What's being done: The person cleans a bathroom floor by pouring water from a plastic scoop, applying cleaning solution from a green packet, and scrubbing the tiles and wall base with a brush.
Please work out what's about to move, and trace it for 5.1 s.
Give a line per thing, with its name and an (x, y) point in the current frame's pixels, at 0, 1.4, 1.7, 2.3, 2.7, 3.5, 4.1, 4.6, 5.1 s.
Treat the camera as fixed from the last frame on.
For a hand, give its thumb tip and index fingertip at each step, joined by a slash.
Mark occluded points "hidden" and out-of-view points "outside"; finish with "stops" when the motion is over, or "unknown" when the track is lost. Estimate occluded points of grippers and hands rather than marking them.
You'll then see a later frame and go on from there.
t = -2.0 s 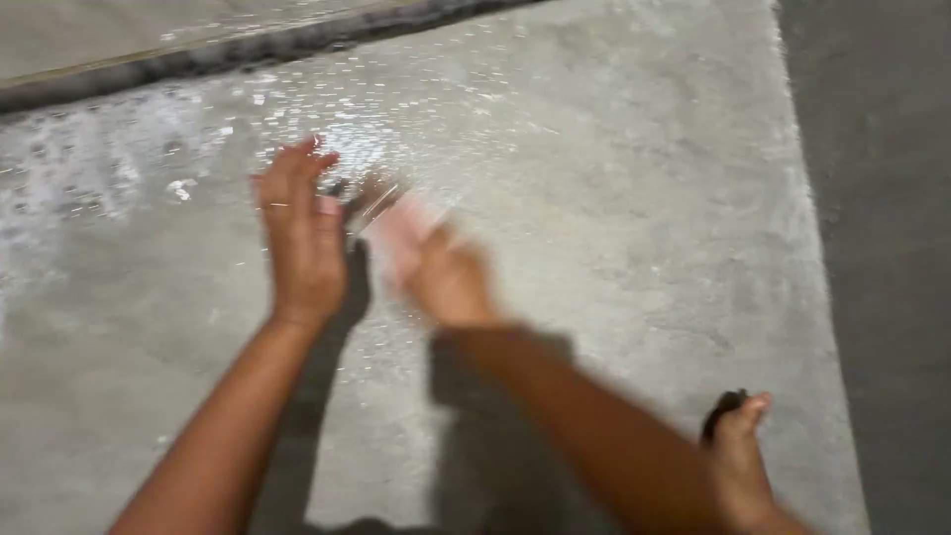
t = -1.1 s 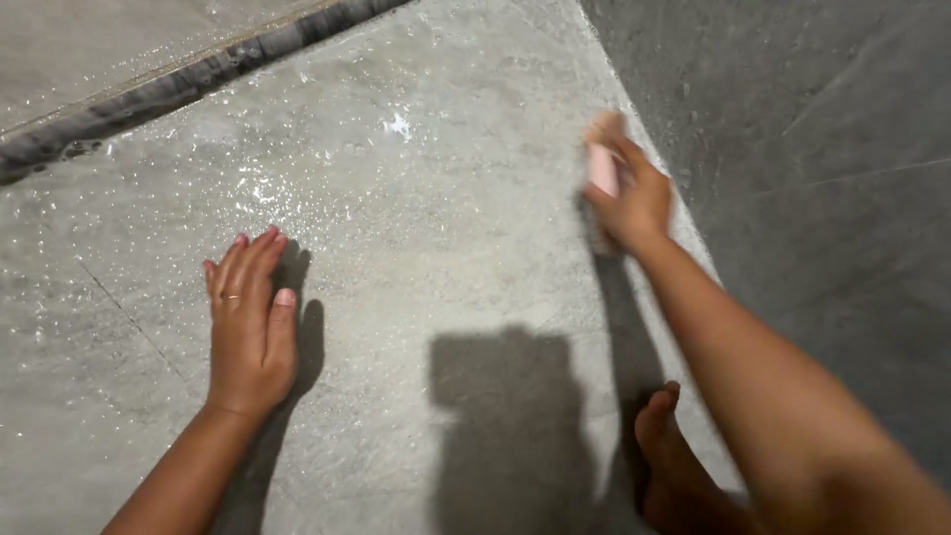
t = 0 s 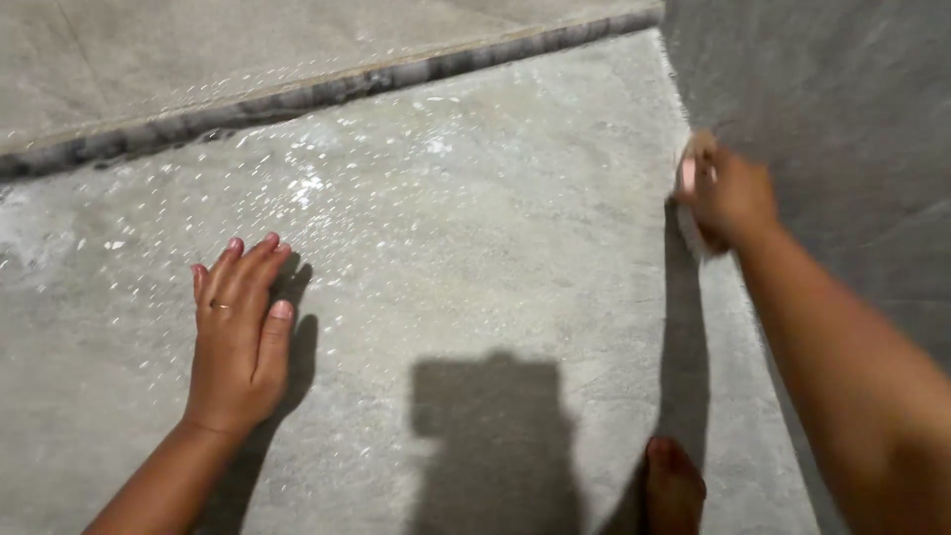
pink and brown scrub brush: (697, 190) (435, 127) (203, 156) (250, 257) hidden hidden hidden hidden hidden
left hand: (285, 303)/(288, 251) (64, 354)/(41, 307) (15, 414)/outside outside unknown
right hand: (681, 204)/(713, 167) (457, 107)/(446, 70) (292, 145)/(252, 104) (291, 230)/(266, 153) unknown

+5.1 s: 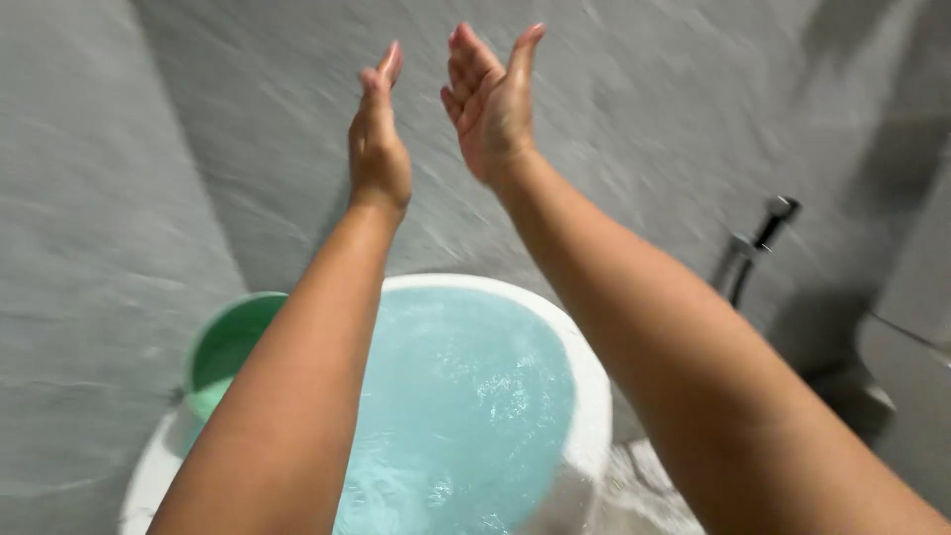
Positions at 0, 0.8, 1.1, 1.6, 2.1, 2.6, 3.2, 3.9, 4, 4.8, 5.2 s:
left hand: (360, 80)/(386, 51) (806, 446)/(832, 433) outside outside outside outside outside outside outside outside outside
right hand: (543, 34)/(461, 30) outside outside outside outside outside outside outside outside outside outside

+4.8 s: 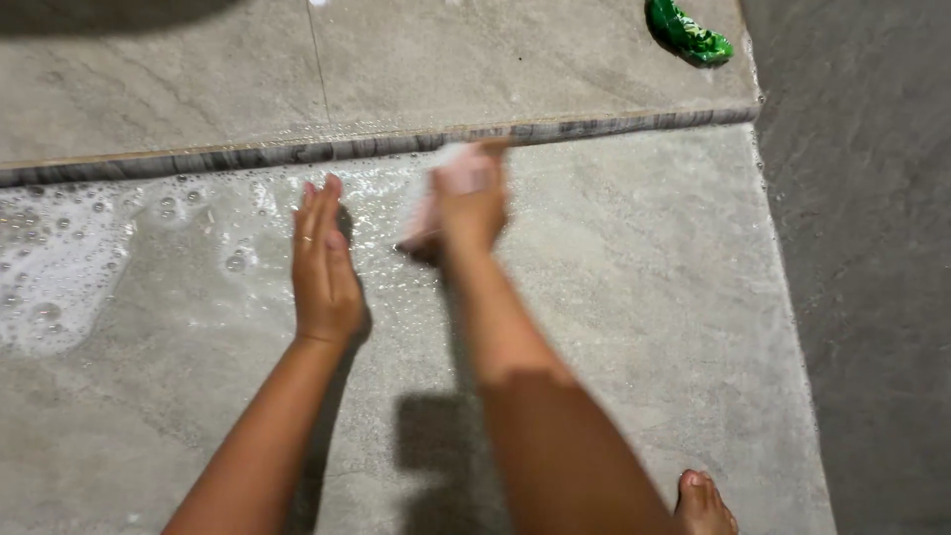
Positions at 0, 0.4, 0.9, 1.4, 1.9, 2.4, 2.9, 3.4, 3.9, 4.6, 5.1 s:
pink and brown scrub brush: (450, 190) (502, 207) (504, 164) (310, 161) (362, 147) (516, 130) (720, 136) (691, 147) (412, 188) (174, 273) (264, 196)
left hand: (333, 231)/(338, 184) (316, 223)/(324, 182) (214, 267)/(221, 214) (174, 291)/(185, 237) (346, 221)/(344, 174) (440, 195)/(436, 155) (544, 178)/(543, 143) (470, 198)/(467, 160) (249, 325)/(198, 276) (188, 358)/(185, 315) (53, 446)/(46, 407)
right hand: (450, 169)/(488, 161) (497, 170)/(516, 176) (506, 190)/(480, 148) (385, 183)/(324, 169) (378, 197)/(345, 165) (535, 161)/(505, 153) (707, 143)/(733, 104) (703, 119)/(695, 135) (420, 160)/(463, 147) (221, 241)/(252, 174) (337, 209)/(295, 180)

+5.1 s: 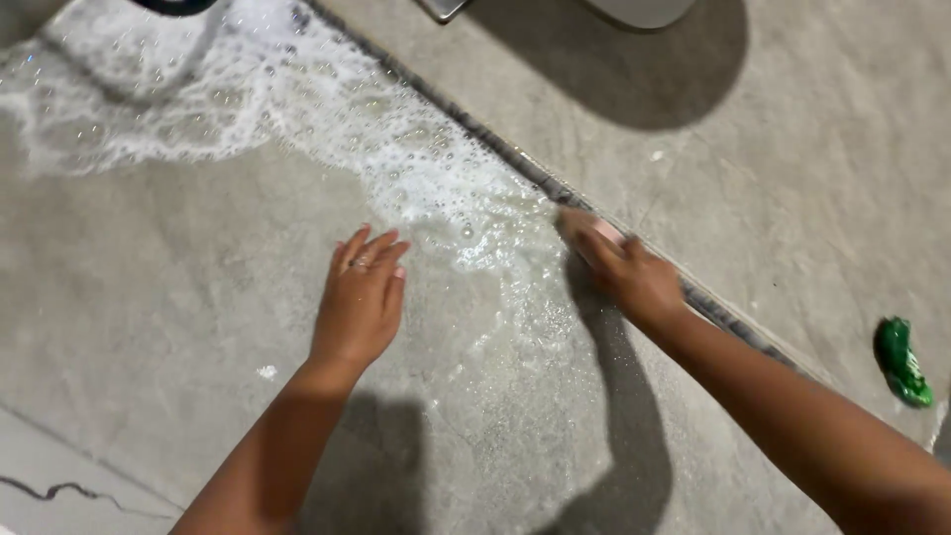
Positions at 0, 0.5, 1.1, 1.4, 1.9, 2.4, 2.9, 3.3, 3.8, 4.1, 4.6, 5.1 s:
pink and brown scrub brush: (602, 245) (601, 241) (481, 139) (684, 308) (514, 291) (565, 367) (291, 293) (312, 424) (323, 282) (454, 404) (389, 306) (446, 229)
left hand: (403, 276)/(410, 252) (394, 333)/(396, 300) (427, 316)/(429, 289) (408, 330)/(415, 303) (394, 320)/(396, 287) (309, 366)/(314, 329) (231, 406)/(224, 368) (205, 464)/(198, 421) (287, 423)/(271, 385) (310, 384)/(281, 350) (337, 332)/(308, 284) (313, 265)/(294, 214)
right hand: (598, 274)/(590, 238) (589, 267)/(582, 230) (496, 166)/(475, 136) (673, 324)/(670, 296) (524, 307)/(519, 273) (571, 400)/(555, 364) (336, 323)/(332, 304) (349, 444)/(311, 443) (344, 298)/(339, 278) (464, 400)/(437, 379) (415, 324)/(389, 288) (435, 254)/(456, 201)

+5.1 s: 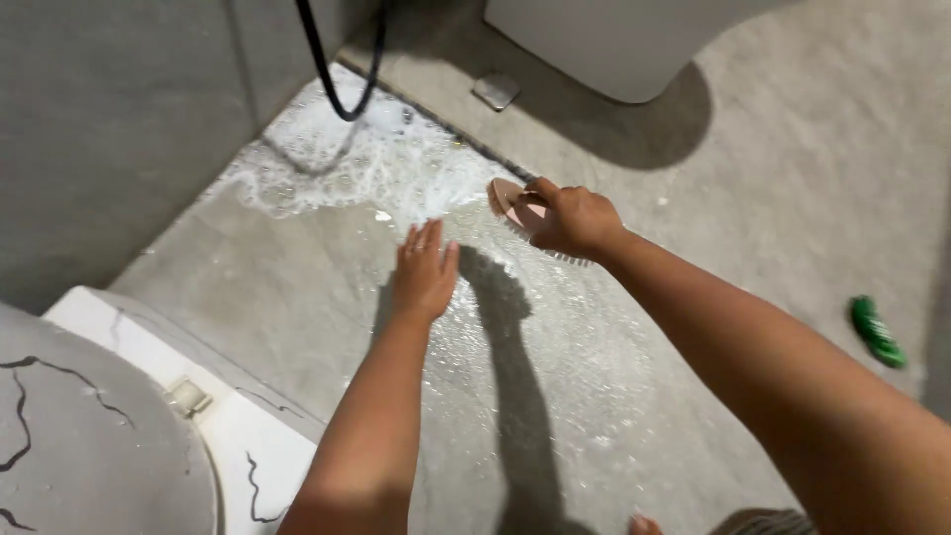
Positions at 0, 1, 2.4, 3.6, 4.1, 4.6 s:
pink and brown scrub brush: (529, 217) (615, 272) (471, 149) (609, 234) (426, 109) (499, 158)
left hand: (453, 243)/(436, 218) (449, 253)/(447, 230) (460, 226)/(456, 206) (449, 241)/(445, 220) (436, 244)/(432, 222) (443, 238)/(437, 217)
right hand: (525, 229)/(532, 203) (613, 282)/(610, 263) (477, 172)/(475, 156) (606, 253)/(597, 227) (443, 128)/(427, 112) (505, 183)/(491, 163)

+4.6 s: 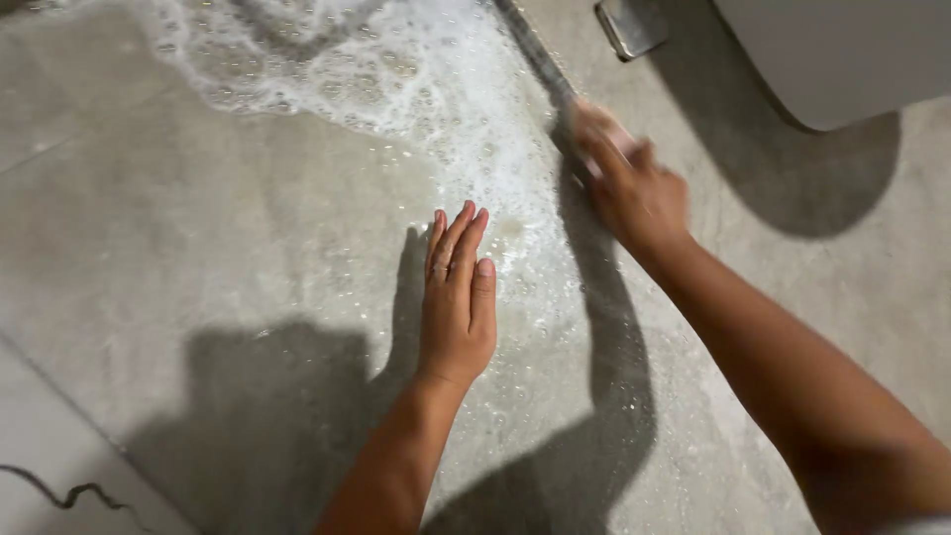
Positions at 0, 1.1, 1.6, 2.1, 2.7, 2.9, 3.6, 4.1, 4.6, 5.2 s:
pink and brown scrub brush: (605, 140) (578, 115) (387, 318) (369, 474) (255, 506) (75, 309) (195, 285) (251, 182) (60, 255) (61, 144)
left hand: (483, 265)/(484, 218) (504, 277)/(504, 231) (250, 350)/(236, 285) (200, 512)/(187, 428) outside outside (217, 407)/(172, 359) (227, 321)/(180, 293) (111, 337)/(61, 322) (104, 340)/(60, 326)
right hand: (596, 183)/(589, 142) (573, 163)/(576, 115) (419, 327)/(380, 299) (371, 502)/(324, 488) (282, 519)/(216, 494) (140, 347)/(67, 302) (244, 314)/(202, 274) (282, 225)/(266, 181) (103, 274)/(67, 229) (79, 158)/(36, 110)

